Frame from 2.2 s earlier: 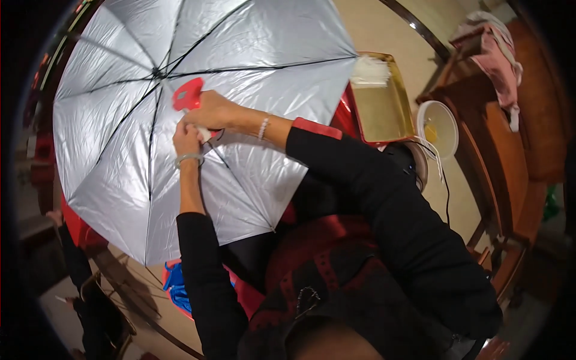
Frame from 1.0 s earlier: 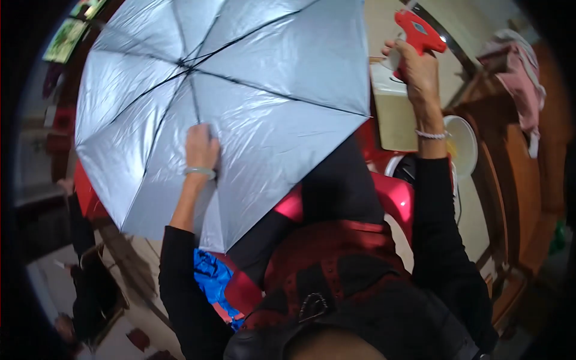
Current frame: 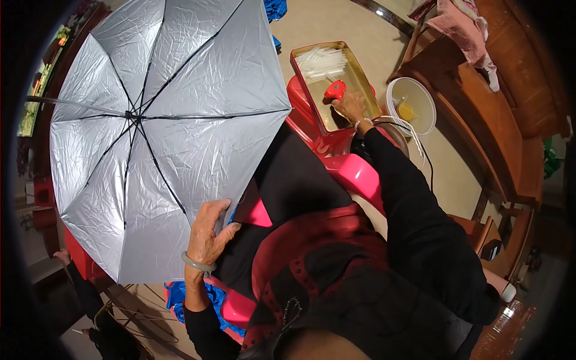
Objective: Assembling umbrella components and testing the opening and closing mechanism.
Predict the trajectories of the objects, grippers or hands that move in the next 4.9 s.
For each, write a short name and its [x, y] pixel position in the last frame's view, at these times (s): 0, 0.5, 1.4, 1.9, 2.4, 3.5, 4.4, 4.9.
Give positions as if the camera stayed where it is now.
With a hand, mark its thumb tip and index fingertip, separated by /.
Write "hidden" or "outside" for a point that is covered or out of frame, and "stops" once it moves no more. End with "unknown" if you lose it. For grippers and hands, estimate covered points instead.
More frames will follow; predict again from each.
blue folding umbrella with silver lining: [148, 126] [152, 128] [154, 136] [155, 137] [158, 136] [116, 154] hidden hidden
red tagging gun: [336, 92] [324, 96] [323, 102] stops
left hand: [239, 226]/[227, 203] [239, 226]/[227, 203] [217, 234]/[209, 223] [216, 245]/[210, 238] [235, 242]/[229, 244] [261, 215]/[254, 212] [192, 262]/[198, 240] [225, 242]/[222, 226]
right hand: [334, 103]/[344, 94] [322, 101]/[333, 101] [157, 240]/[156, 233] [151, 276]/[148, 269] [145, 236]/[142, 230] [77, 87]/[77, 94] unknown

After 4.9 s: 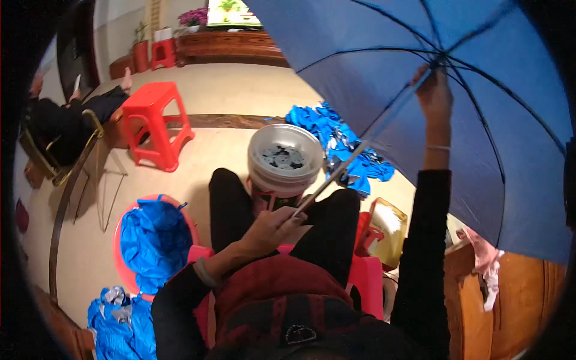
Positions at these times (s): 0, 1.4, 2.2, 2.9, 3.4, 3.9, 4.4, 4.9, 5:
blue folding umbrella with silver lining: [432, 85] [444, 63] [328, 92] [254, 141] [213, 133] [191, 120] [251, 134] [264, 182] [266, 184]
left hand: [296, 218]/[301, 212] [289, 194]/[295, 186] [297, 185]/[293, 174] [237, 183]/[234, 166] [199, 158]/[205, 153] [181, 143]/[195, 138] [225, 164]/[235, 158] [257, 199]/[258, 203] [256, 197]/[258, 203]
right hand: [439, 68]/[427, 65] [451, 44]/[435, 43] [312, 124]/[301, 132] [255, 188]/[249, 201] [249, 220]/[253, 218] [238, 221]/[237, 206] [235, 178]/[246, 160] [251, 210]/[261, 194] [253, 207]/[261, 195]

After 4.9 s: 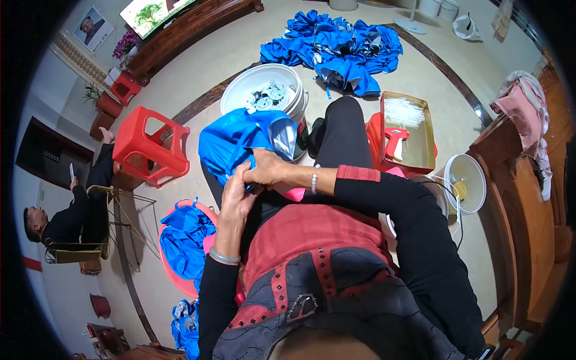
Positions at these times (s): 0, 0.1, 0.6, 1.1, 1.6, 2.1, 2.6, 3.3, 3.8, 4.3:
blue folding umbrella with silver lining: [245, 142] [247, 144] [299, 5] hidden hidden hidden hidden hidden hidden hidden
blue folding umbrella with silver lining: [185, 238] [185, 238] [185, 238] [185, 238] [185, 238] [185, 238] [185, 238] [191, 245] [184, 244] [153, 237]
left hand: [245, 163]/[252, 164] [243, 162]/[252, 164] [259, 158]/[269, 158] [272, 167]/[281, 170] [281, 170]/[289, 172] [283, 161]/[290, 165] [177, 216]/[182, 218] [214, 218]/[221, 225] [184, 223]/[198, 221] [171, 214]/[173, 213]
right hand: [243, 177]/[251, 154] [241, 175]/[250, 156] [304, 4]/[298, 12] [301, 165]/[299, 160] [307, 162]/[307, 156] [312, 156]/[311, 153] [315, 152]/[313, 150] [316, 157]/[316, 151] stops

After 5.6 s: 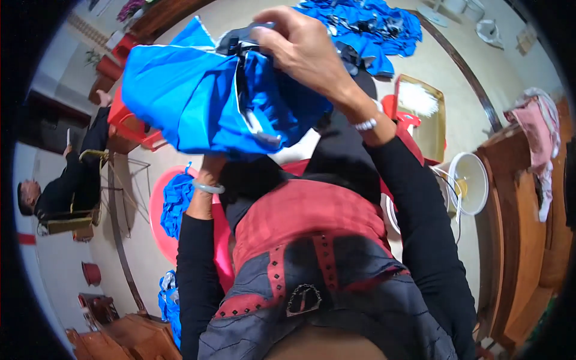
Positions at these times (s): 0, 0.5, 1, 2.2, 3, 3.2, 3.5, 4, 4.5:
blue folding umbrella with silver lining: [220, 97] [288, 119] [260, 140] [242, 23] [259, 5] outside outside outside outside
left hand: [225, 143]/[219, 128] [250, 151]/[241, 129] [216, 194]/[215, 171] [280, 115]/[286, 118] [295, 108]/[308, 103] [299, 101]/[316, 95] [311, 127]/[323, 113] [321, 146]/[330, 134] [304, 124]/[312, 108]
right hand: [247, 39]/[247, 31] [250, 72]/[262, 82] [354, 9]/[350, 20] [274, 43]/[269, 49] [298, 2]/[290, 12] outside outside outside outside

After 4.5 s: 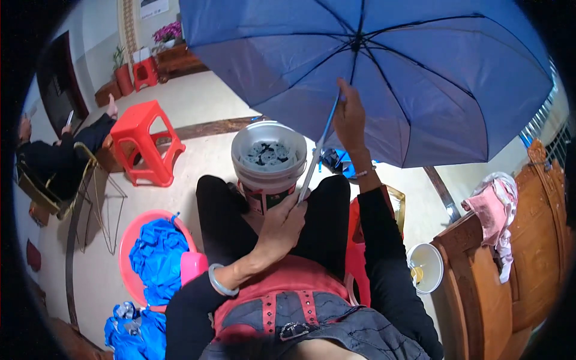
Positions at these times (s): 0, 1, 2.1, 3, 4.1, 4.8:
blue folding umbrella with silver lining: [360, 63] [257, 140] [274, 142] [275, 150] [258, 155] [269, 162]
left hand: [303, 207]/[309, 197] [262, 208]/[270, 211] [248, 209]/[251, 212] [227, 179]/[214, 164] [274, 222]/[272, 223] [280, 216]/[287, 212]
right hand: [339, 93]/[342, 81] [255, 191]/[257, 186] [261, 238]/[253, 224] [321, 219]/[320, 213] [304, 218]/[304, 214] [290, 233]/[289, 233]

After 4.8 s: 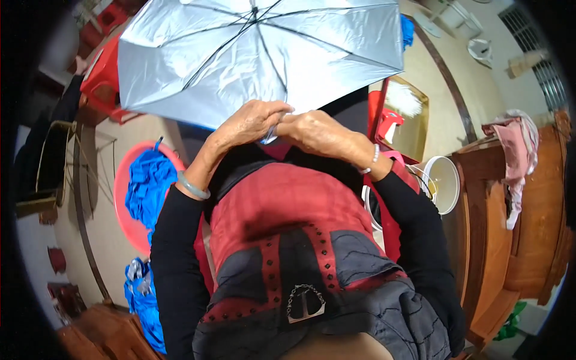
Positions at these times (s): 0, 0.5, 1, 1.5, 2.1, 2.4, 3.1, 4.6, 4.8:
blue folding umbrella with silver lining: [256, 49] [254, 38] [253, 62] [256, 51] [263, 30] [256, 30] [255, 29] [244, 38] [245, 33]
left hand: [278, 114]/[288, 108] [263, 103]/[262, 101] [267, 110]/[264, 109] [269, 147]/[271, 139] [232, 122]/[226, 121] [231, 117]/[220, 109] [282, 135]/[279, 118] [227, 130]/[223, 124] [234, 131]/[238, 118]
right hand: [293, 136]/[292, 135] [305, 133]/[304, 130] [295, 129]/[291, 124] [291, 134]/[286, 131] [326, 113]/[328, 106] [326, 114]/[333, 113] [327, 112]/[331, 113] [378, 77]/[382, 72] [343, 94]/[343, 93]

